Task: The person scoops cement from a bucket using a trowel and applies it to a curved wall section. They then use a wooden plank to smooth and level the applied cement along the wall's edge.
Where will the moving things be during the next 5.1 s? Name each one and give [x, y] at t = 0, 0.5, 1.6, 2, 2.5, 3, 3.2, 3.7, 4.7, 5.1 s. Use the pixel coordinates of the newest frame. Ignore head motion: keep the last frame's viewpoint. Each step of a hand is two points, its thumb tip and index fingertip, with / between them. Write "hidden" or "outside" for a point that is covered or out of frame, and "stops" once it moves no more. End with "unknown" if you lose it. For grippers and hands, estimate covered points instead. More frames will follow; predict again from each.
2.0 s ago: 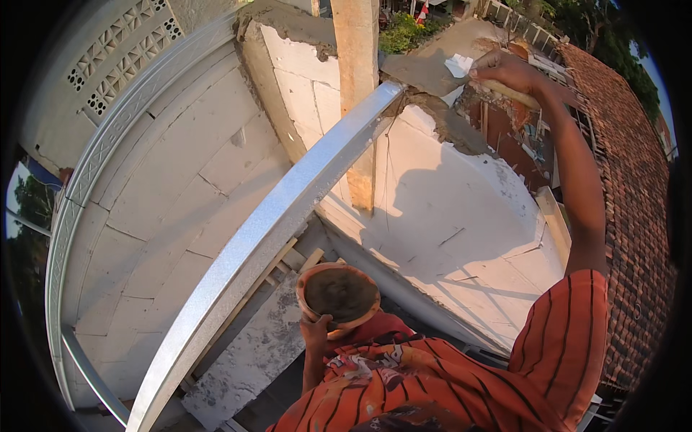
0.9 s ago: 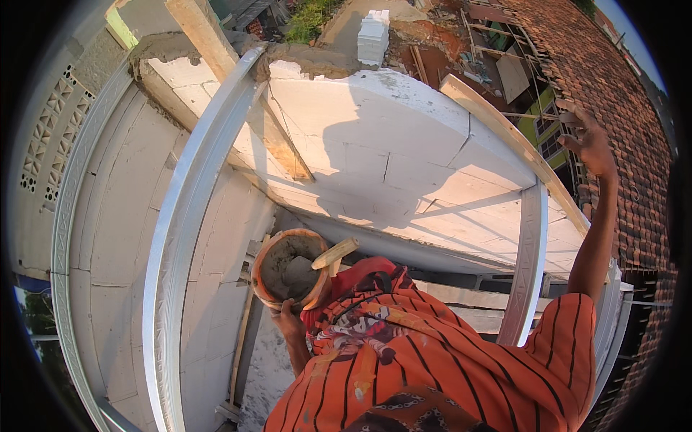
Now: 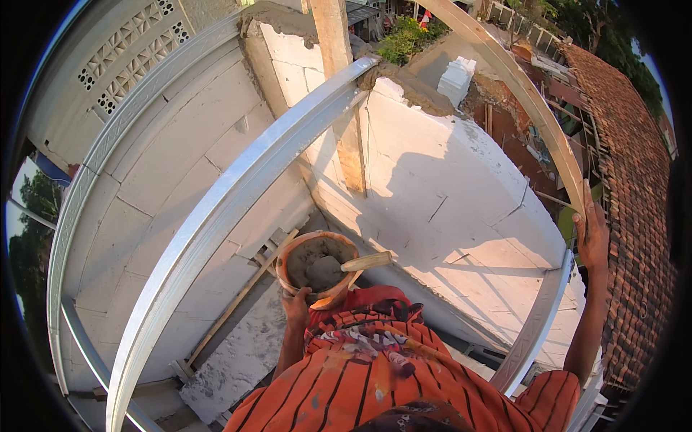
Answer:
orange cement bucket: [318, 269] [314, 271] [317, 273] [321, 271] [325, 271] [324, 270] [324, 271] [330, 267] [335, 258] [333, 262]
wooden-handled trowel: [341, 268] [340, 271] [344, 274] [347, 274] [352, 275] [351, 273] [350, 272] [355, 267] [352, 258] [356, 263]
long wooden plank: [535, 103] [434, 61] [382, 47] [387, 54] [403, 66] [407, 59] [412, 68] [442, 93] [553, 264] [554, 314]
left hand: [307, 289]/[300, 281] [309, 291]/[303, 287] [314, 291]/[306, 288] [320, 287]/[311, 283] [322, 289]/[313, 282] [322, 288]/[313, 282] [322, 288]/[313, 283] [324, 283]/[317, 279] [313, 269]/[311, 269] [321, 274]/[316, 270]
right hand: [577, 215]/[586, 185] [483, 123]/[481, 92] [382, 56]/[372, 38] [398, 69]/[391, 51] [397, 69]/[389, 49] [373, 48]/[370, 30] [386, 60]/[382, 42] [458, 117]/[448, 91] [582, 327]/[588, 307] [570, 368]/[578, 351]

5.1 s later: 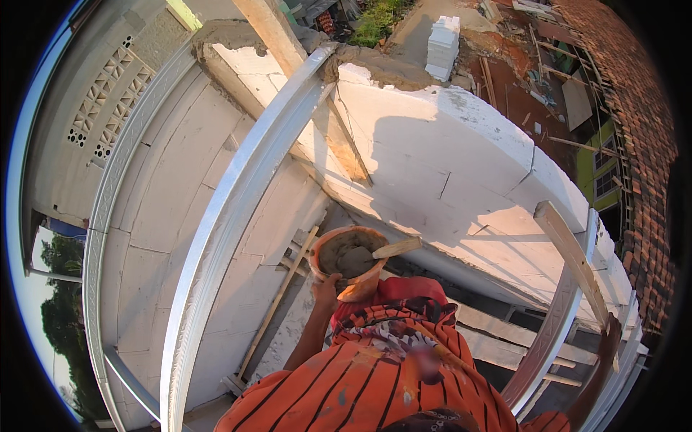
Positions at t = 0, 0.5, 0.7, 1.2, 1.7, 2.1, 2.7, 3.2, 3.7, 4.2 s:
orange cement bucket: [348, 259] [344, 265] [350, 261] [347, 270] [334, 287] [333, 290] [342, 288] [338, 275] [337, 270] [330, 301]
wooden-handled trowel: [372, 256] [368, 260] [371, 260] [381, 256] [272, 95] [252, 60] [308, 63] [354, 240] [455, 27] [310, 7]
long wooden plank: [584, 275] [570, 226] stops
left hand: [338, 274]/[333, 271] [341, 282]/[335, 278] [350, 285]/[344, 279] [348, 295]/[338, 292] [330, 312]/[322, 307] [324, 313]/[321, 325] [330, 312]/[327, 316] [335, 300]/[326, 294] [335, 297]/[326, 291] [327, 329]/[316, 322]
right hand: [605, 332]/[611, 313] [479, 243]/[467, 227] [388, 261]/[395, 251] [416, 251]/[412, 239] [270, 120]/[280, 110] [248, 83]/[255, 84] [287, 87]/[289, 90] [379, 244]/[379, 231] [486, 46]/[481, 57] outside/[336, 2]

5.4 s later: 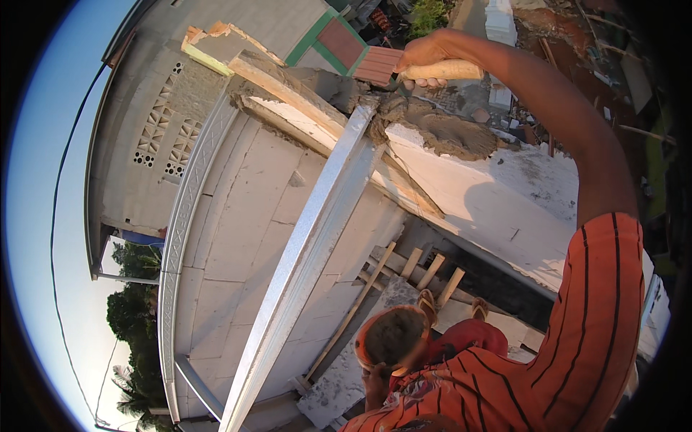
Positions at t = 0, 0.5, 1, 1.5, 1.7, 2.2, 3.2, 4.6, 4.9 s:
orange cement bucket: [394, 338] [397, 324] [407, 302] [420, 308] [427, 310] [444, 303] [457, 304] [464, 307] [467, 307]
wooden-handled trowel: [402, 86] [433, 44] [422, 279] [469, 270] [450, 307] [468, 302] [487, 315] [510, 99] [538, 159]
left hand: [383, 365]/[376, 358] [387, 350]/[381, 342] [399, 323]/[393, 314] [414, 332]/[409, 324] [417, 333]/[413, 327] [424, 327]/[423, 317] [442, 319]/[441, 312] [453, 318]/[445, 316] [454, 319]/[447, 316]
right hand: [392, 69]/[411, 83] [446, 30]/[467, 52] [450, 289]/[451, 310] [482, 283]/[488, 273] [462, 312]/[470, 305] [482, 318]/[491, 305] [498, 335]/[507, 331] [558, 123]/[573, 119] [575, 167]/[585, 193]

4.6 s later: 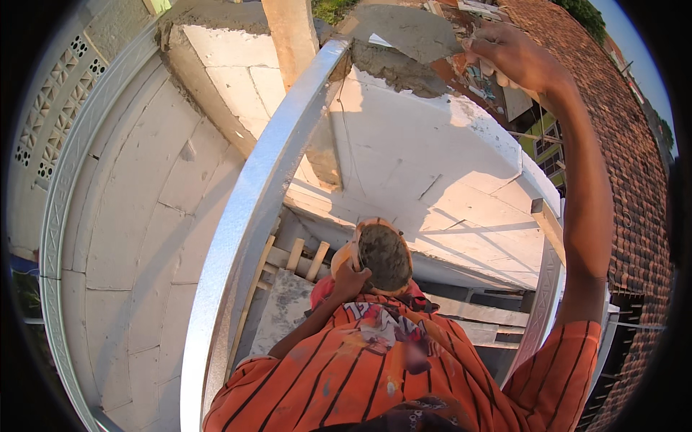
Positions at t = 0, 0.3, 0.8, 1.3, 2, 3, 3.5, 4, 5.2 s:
orange cement bucket: [376, 256] [379, 257] [377, 256] [379, 259] [382, 263] [402, 266] [391, 264] stops
wooden-handled trowel: [438, 41] [449, 84] [503, 100] [472, 95] [458, 168] [554, 223] [449, 265] [403, 284] [565, 176]
left hand: [369, 268]/[360, 270] [369, 271]/[360, 272] [369, 269]/[357, 271] [371, 273]/[359, 274] [366, 277]/[360, 273] [386, 278]/[382, 270] [375, 277]/[372, 271] [375, 277]/[371, 272] [370, 279]/[368, 268]
right hand: [470, 50]/[475, 57] [477, 84]/[484, 105] [525, 91]/[526, 112] [499, 98]/[500, 112] [458, 201]/[463, 201] [551, 258]/[563, 242] [454, 276]/[463, 274] [415, 295]/[415, 292] [570, 204]/[578, 198]

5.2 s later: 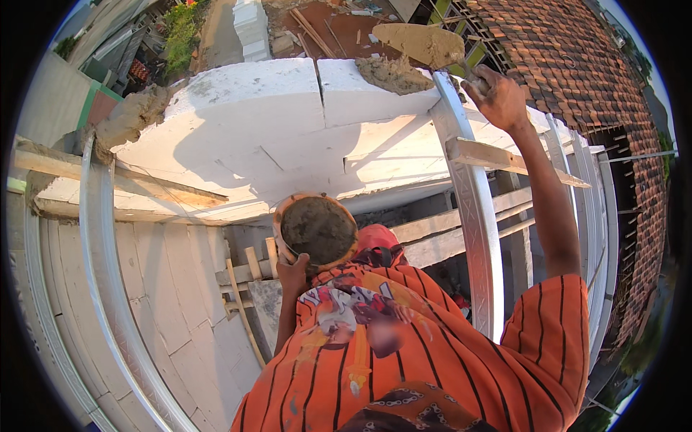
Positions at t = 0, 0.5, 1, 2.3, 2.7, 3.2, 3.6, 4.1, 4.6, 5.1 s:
orange cement bucket: [316, 231] [318, 230] [321, 226] [324, 223] [322, 221] [325, 218] [324, 221] [323, 226] stops
wooden-handled trowel: [443, 54] [425, 83] [480, 93] [356, 228] [358, 219] [383, 125] [377, 40] [391, 77] [450, 91] [365, 201]
left hand: [305, 255]/[299, 246] [305, 254]/[300, 248] [306, 248]/[302, 242] [314, 243]/[309, 241] [314, 242]/[309, 237] [315, 237]/[310, 229] [314, 243]/[307, 232] [311, 246]/[306, 249] [309, 248]/[303, 253] [313, 248]/[309, 244]
right hand: [465, 82]/[473, 71] [455, 83]/[457, 90] [502, 93]/[505, 99] [375, 233]/[381, 231] [378, 227]/[385, 225] [431, 154]/[430, 154] [408, 68]/[421, 51] [413, 71]/[429, 83] [475, 90]/[480, 101] [389, 199]/[395, 193]

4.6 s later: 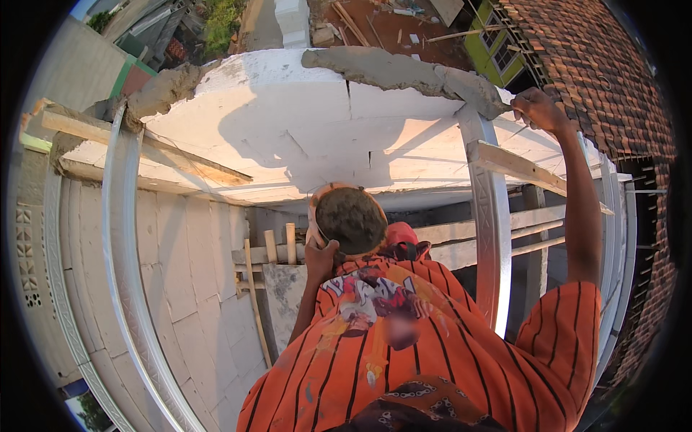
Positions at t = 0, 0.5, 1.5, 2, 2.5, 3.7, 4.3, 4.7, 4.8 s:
wooden-handled trowel: [492, 102] [399, 200] [388, 215] [443, 38] [430, 70] [379, 217] [408, 62] outside [313, 7]
right hand: [516, 104]/[519, 115] [423, 201]/[429, 195] [415, 221]/[417, 222] [474, 81]/[482, 66] [463, 74]/[472, 91] [400, 223]/[404, 219] [461, 103]/[461, 100] [404, 29]/[408, 10] [364, 11]/[376, 10]

